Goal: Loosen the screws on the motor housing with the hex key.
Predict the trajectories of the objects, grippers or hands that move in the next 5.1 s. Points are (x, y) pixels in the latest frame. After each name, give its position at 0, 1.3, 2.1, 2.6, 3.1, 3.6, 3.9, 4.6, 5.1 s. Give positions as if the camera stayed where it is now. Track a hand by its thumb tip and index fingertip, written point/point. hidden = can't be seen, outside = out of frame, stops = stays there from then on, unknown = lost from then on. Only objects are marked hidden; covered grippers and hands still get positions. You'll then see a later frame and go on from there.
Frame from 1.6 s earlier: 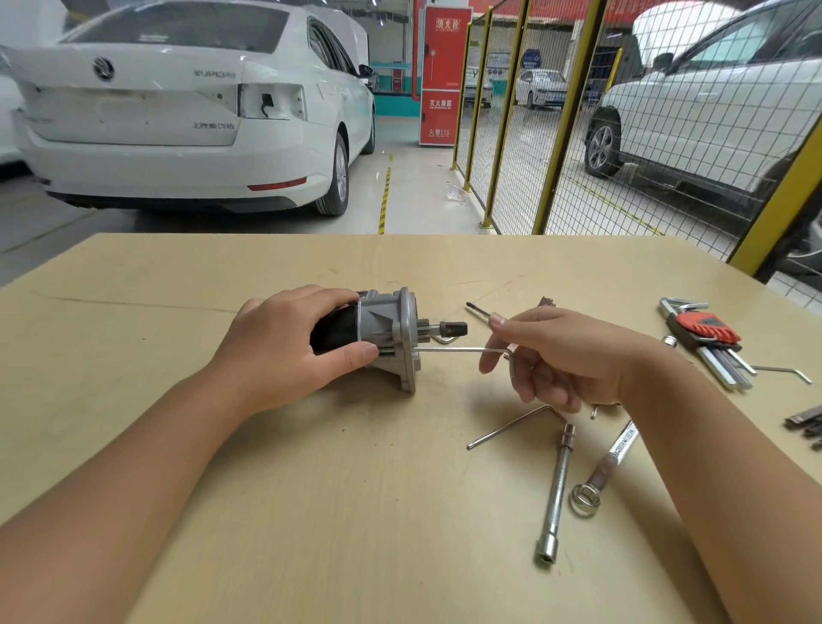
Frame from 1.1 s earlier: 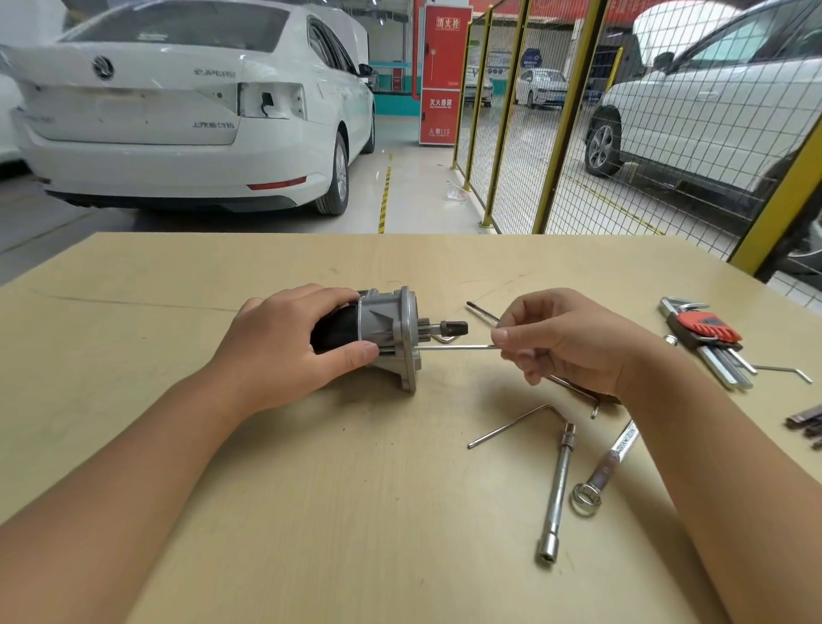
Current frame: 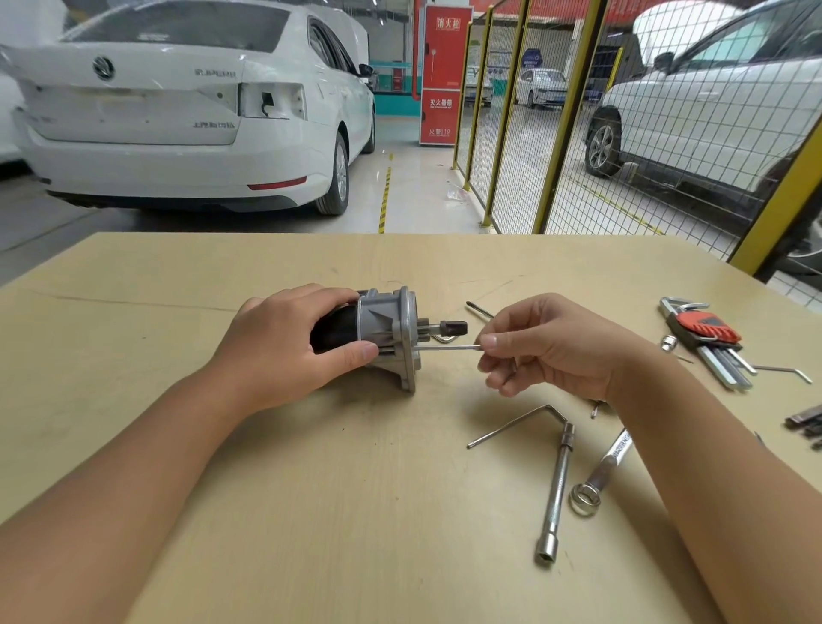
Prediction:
silver L-shaped hex key: (462, 347) (438, 348) (440, 347) (444, 348) (433, 349) (445, 350) (440, 350) (444, 348) (433, 346)
right hand: (483, 351)/(478, 354) (442, 348)/(447, 354) (450, 338)/(449, 353) (445, 346)/(454, 346) (446, 338)/(444, 356) (439, 348)/(447, 348) (434, 345)/(441, 350) (434, 346)/(442, 350) (444, 335)/(444, 349)

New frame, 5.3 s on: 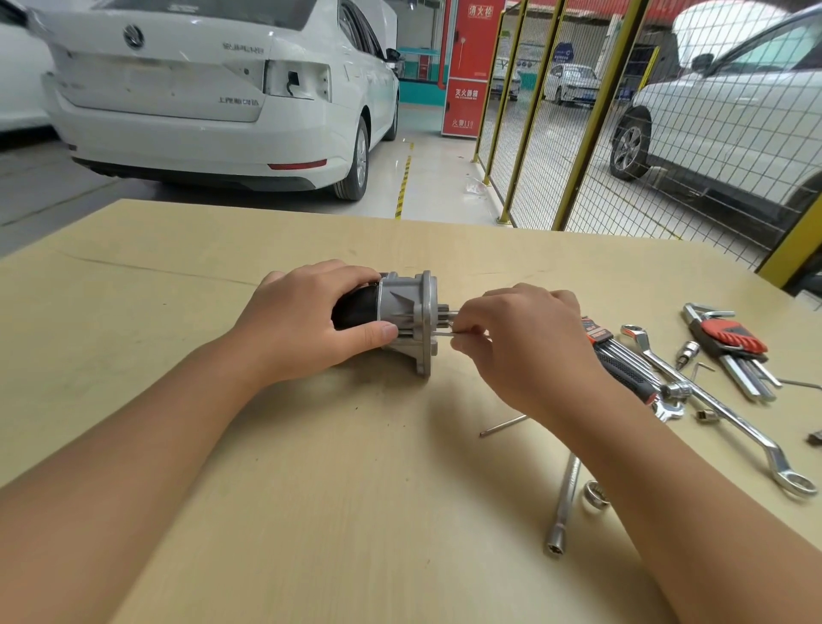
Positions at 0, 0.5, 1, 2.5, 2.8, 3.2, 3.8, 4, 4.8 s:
right hand: (463, 326)/(466, 337) (453, 326)/(456, 338) (461, 331)/(469, 333) (461, 330)/(473, 336) (455, 327)/(476, 338) (465, 330)/(481, 337) (468, 320)/(489, 346) (467, 324)/(479, 343) (464, 331)/(482, 339)

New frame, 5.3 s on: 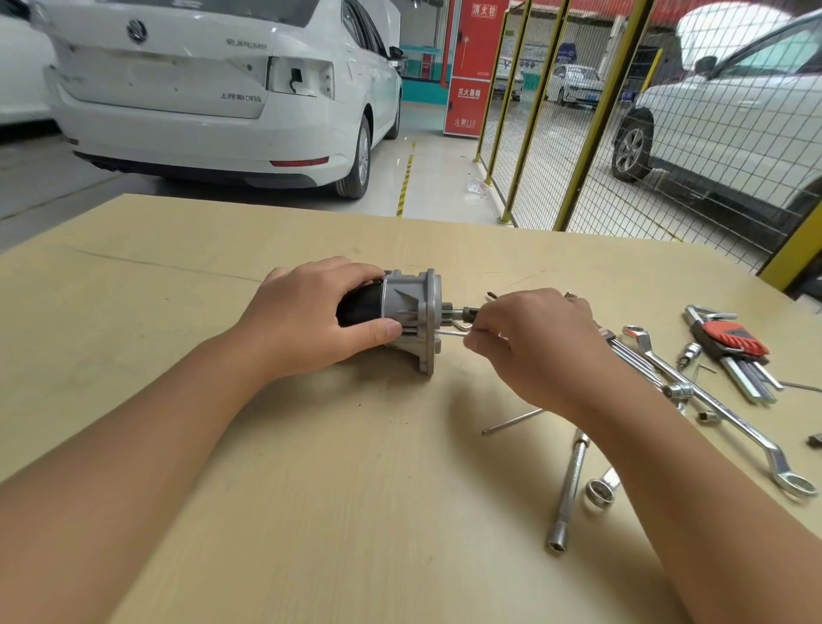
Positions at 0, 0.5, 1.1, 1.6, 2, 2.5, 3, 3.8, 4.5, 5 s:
right hand: (472, 322)/(486, 341) (465, 321)/(479, 336) (463, 324)/(476, 335) (460, 326)/(476, 332) (473, 321)/(482, 338) (467, 320)/(476, 328) (463, 331)/(477, 334) (469, 320)/(483, 338) (467, 327)/(480, 343) (465, 327)/(483, 345)

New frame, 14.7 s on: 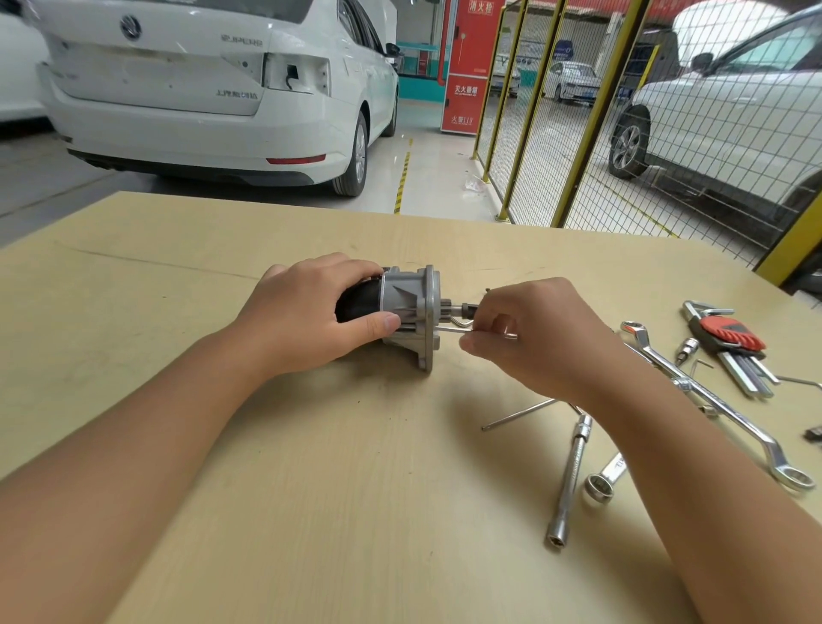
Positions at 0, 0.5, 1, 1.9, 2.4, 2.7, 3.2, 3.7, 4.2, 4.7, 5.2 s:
right hand: (463, 333)/(479, 336) (466, 336)/(476, 336) (467, 336)/(476, 338) (461, 334)/(473, 334) (462, 337)/(474, 336) (474, 315)/(492, 338) (460, 331)/(477, 335) (463, 334)/(474, 330) (457, 337)/(472, 338) (459, 330)/(471, 336) (466, 329)/(475, 337)

